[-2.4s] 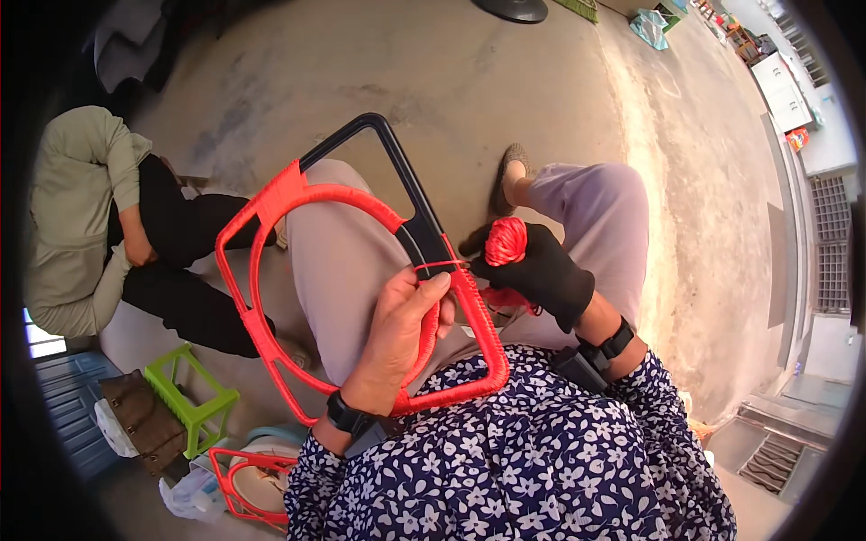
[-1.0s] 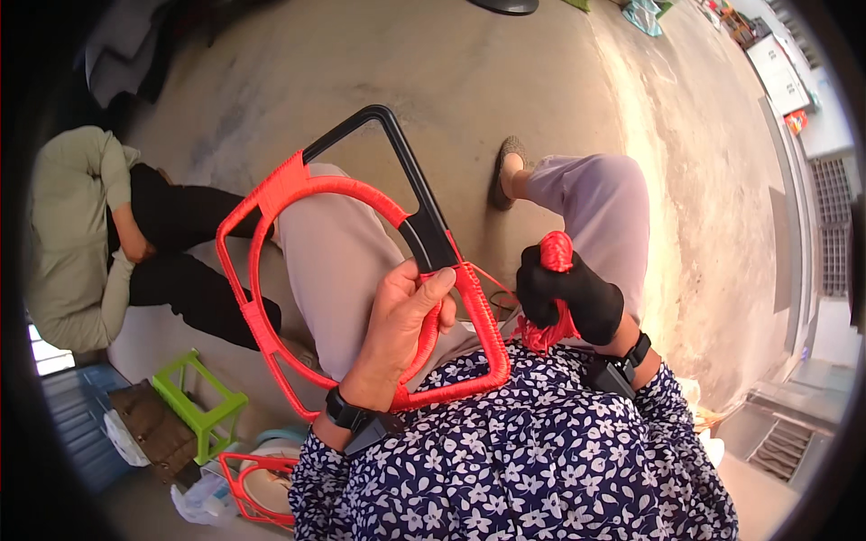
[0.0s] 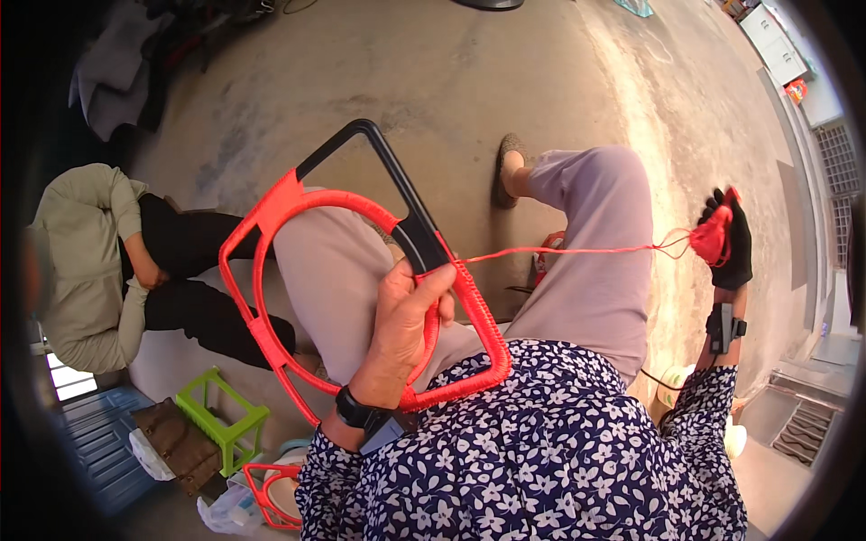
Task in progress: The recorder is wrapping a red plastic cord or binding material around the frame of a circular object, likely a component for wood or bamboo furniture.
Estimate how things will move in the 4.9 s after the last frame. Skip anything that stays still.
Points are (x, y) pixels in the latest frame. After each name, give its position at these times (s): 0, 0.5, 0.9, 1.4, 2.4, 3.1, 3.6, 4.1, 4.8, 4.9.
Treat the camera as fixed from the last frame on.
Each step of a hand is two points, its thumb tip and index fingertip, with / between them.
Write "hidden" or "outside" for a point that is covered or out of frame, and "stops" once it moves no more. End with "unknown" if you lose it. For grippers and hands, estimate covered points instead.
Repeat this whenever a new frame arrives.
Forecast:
bundle of red plastic cord: (714, 233) (411, 270) (401, 286) (654, 199) (561, 231) (590, 233) (511, 104) (550, 136) (517, 263) (517, 263)
left hand: (449, 266)/(450, 266) (411, 268)/(414, 254) (423, 304)/(388, 280) (417, 269)/(418, 254) (413, 267)/(432, 268) (404, 263)/(408, 263) (403, 270)/(384, 257) (452, 282)/(461, 283) (445, 272)/(463, 269) (438, 269)/(453, 262)
right hand: (748, 207)/(727, 212) (444, 286)/(430, 227) (423, 289)/(396, 256) (664, 176)/(654, 170) (580, 181)/(558, 182) (577, 197)/(561, 191) (501, 27)/(460, 41) (557, 56)/(513, 65) (486, 277)/(482, 264) (483, 277)/(481, 267)

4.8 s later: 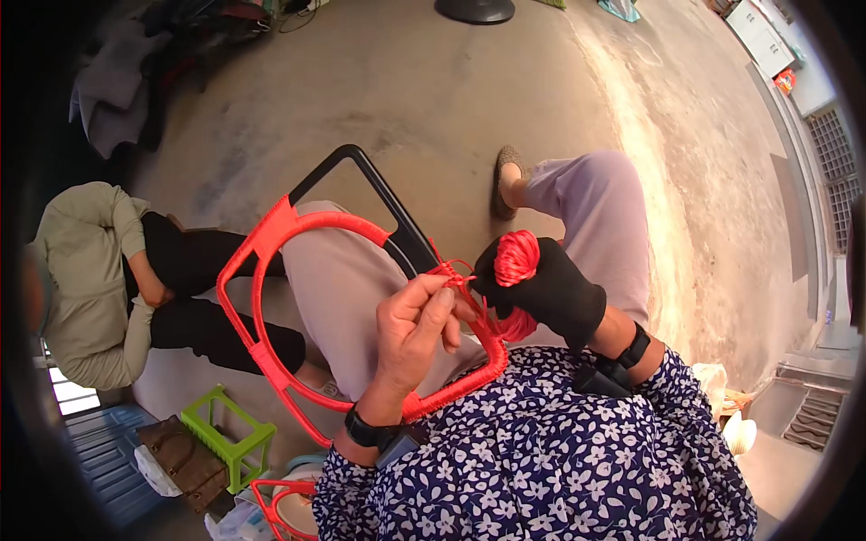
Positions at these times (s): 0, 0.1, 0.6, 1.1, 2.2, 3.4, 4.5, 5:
bundle of red plastic cord: (514, 277) (514, 277) (503, 280) (499, 284) (558, 241) (498, 279) (435, 208) (371, 265)
left hand: (443, 289)/(460, 285) (435, 286)/(450, 279) (446, 286)/(447, 284) (446, 286)/(448, 275) (424, 278)/(416, 260) (424, 292)/(435, 299) (385, 274)/(400, 245) (415, 275)/(424, 259)
right hand: (484, 293)/(479, 279) (481, 292)/(478, 283) (465, 289)/(461, 272) (468, 292)/(476, 283) (526, 226)/(523, 214) (487, 300)/(476, 280) (465, 251)/(427, 233) (438, 281)/(422, 241)

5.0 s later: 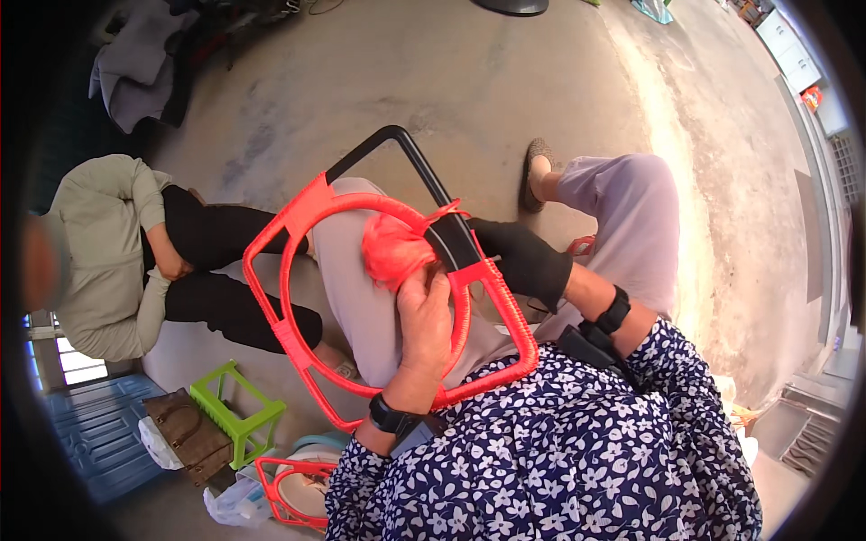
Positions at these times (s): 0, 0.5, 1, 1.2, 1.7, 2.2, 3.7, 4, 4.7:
black frame partly wrapped in red cord: (387, 280) (390, 277) (388, 277) (384, 278) (384, 279) (381, 280) (388, 289) (372, 299) (349, 310)
bundle of red plastic cord: (398, 250) (676, 212) (516, 248) (496, 267) (507, 262) (517, 260) (647, 295) (608, 277) (607, 289)
red bag with handles: hidden (629, 266) (629, 266) (629, 266) (629, 266) (629, 266) (629, 266) (629, 266) (611, 272)
left hand: (442, 263)/(452, 249) (463, 270)/(474, 263) (469, 271)/(478, 266) (461, 266)/(462, 249) (459, 271)/(463, 255) (462, 270)/(469, 260) (431, 263)/(437, 274) (397, 274)/(409, 278) (379, 281)/(393, 286)
right hand: (465, 271)/(451, 230) (711, 184)/(684, 178) (497, 265)/(488, 246) (502, 274)/(485, 258) (501, 276)/(494, 253) (524, 265)/(524, 252) (624, 263)/(610, 260) (553, 295)/(549, 286) (600, 261)/(596, 262)

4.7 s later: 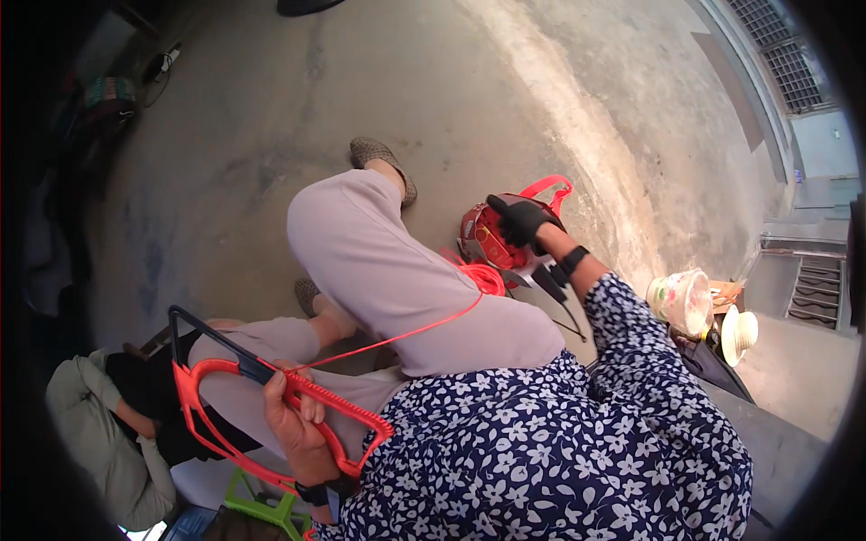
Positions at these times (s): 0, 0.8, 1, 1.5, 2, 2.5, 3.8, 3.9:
black frame partly wrapped in red cord: (264, 406) (273, 408) (274, 405) (274, 402) (274, 401) (275, 381) (301, 339) (301, 338)
small knife: hidden hidden hidden hidden (511, 250) (434, 241) (399, 243) (388, 241)
red bag with handles: (509, 233) (491, 221) (537, 239) (534, 240) (460, 256) stops
left hand: (272, 373)/(285, 370) (281, 372)/(294, 363) (285, 369)/(298, 359) (281, 369)/(299, 362) (321, 355)/(331, 358) (309, 342)/(324, 342) (386, 313)/(373, 290) (386, 313)/(373, 292)
right hand: (497, 223)/(496, 223) (499, 244)/(493, 239) (549, 278)/(539, 270) (509, 237)/(508, 232) (524, 254)/(517, 250) (452, 266)/(434, 225) (370, 219)/(372, 232) (375, 223)/(376, 234)

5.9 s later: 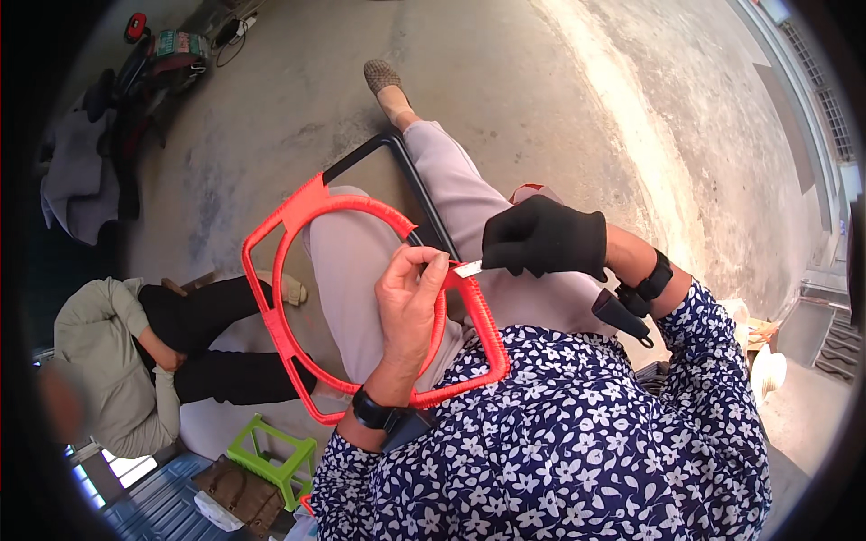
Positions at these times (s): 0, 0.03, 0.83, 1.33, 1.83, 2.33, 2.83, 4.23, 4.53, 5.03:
black frame partly wrapped in red cord: (369, 281) (369, 282) (368, 284) (351, 302) (295, 337) (275, 347) (300, 340) (328, 319) (332, 317) (318, 324)
bundle of red plastic cord: (547, 257) (547, 257) (547, 257) (547, 257) (547, 257) (547, 257) hidden (452, 294) (399, 276) (440, 215)
small knife: (475, 268) (472, 269) (500, 178) (580, 113) (546, 183) hidden hidden hidden hidden hidden
left hand: (440, 260)/(440, 259) (440, 260)/(440, 260) (450, 272)/(448, 274) (392, 271)/(405, 258) (278, 327)/(295, 328) (251, 333)/(265, 336) (356, 317)/(366, 308) (373, 286)/(385, 279) (385, 282)/(386, 268) (374, 288)/(349, 275)
right hand: (493, 258)/(502, 268) (491, 259)/(501, 267) (504, 181)/(503, 170) (578, 113)/(581, 113) (560, 196)/(549, 182) (541, 390)/(515, 337) (500, 191)/(497, 186) (450, 318)/(424, 298) (423, 274)/(395, 239) (422, 230)/(406, 198)

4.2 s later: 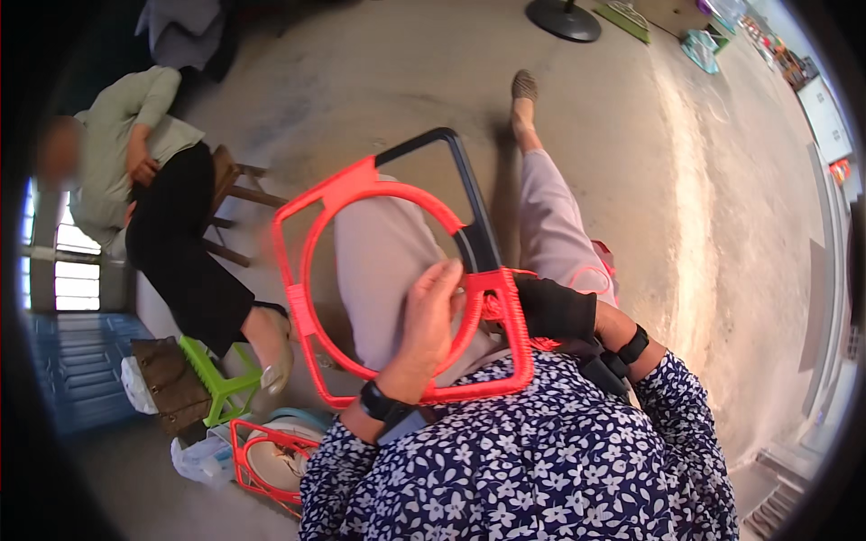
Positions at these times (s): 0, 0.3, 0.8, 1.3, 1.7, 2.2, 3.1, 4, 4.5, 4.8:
black frame partly wrapped in red cord: (399, 273) (399, 274) (398, 272) (415, 266) (412, 268) (412, 266) (416, 268) (411, 268) stops
bundle of red plastic cord: (501, 308) (456, 271) (523, 239) (635, 269) (690, 247) (607, 261) (605, 268) (472, 226) (447, 234) (450, 236)
left hand: (460, 266)/(471, 265) (470, 268)/(473, 257) (473, 268)/(456, 244) (492, 263)/(495, 262) (475, 260)/(484, 257) (472, 257)/(486, 260) (484, 266)/(493, 275) (462, 260)/(470, 245) (471, 255)/(477, 247) (474, 258)/(483, 250)
right hand: (506, 326)/(491, 299) (502, 278)/(492, 237) (538, 242)/(535, 209) (627, 254)/(614, 242) (695, 230)/(682, 220) (600, 238)/(586, 229) (617, 229)/(617, 244) (550, 237)/(548, 222) (547, 225)/(547, 192) (539, 250)/(530, 231)

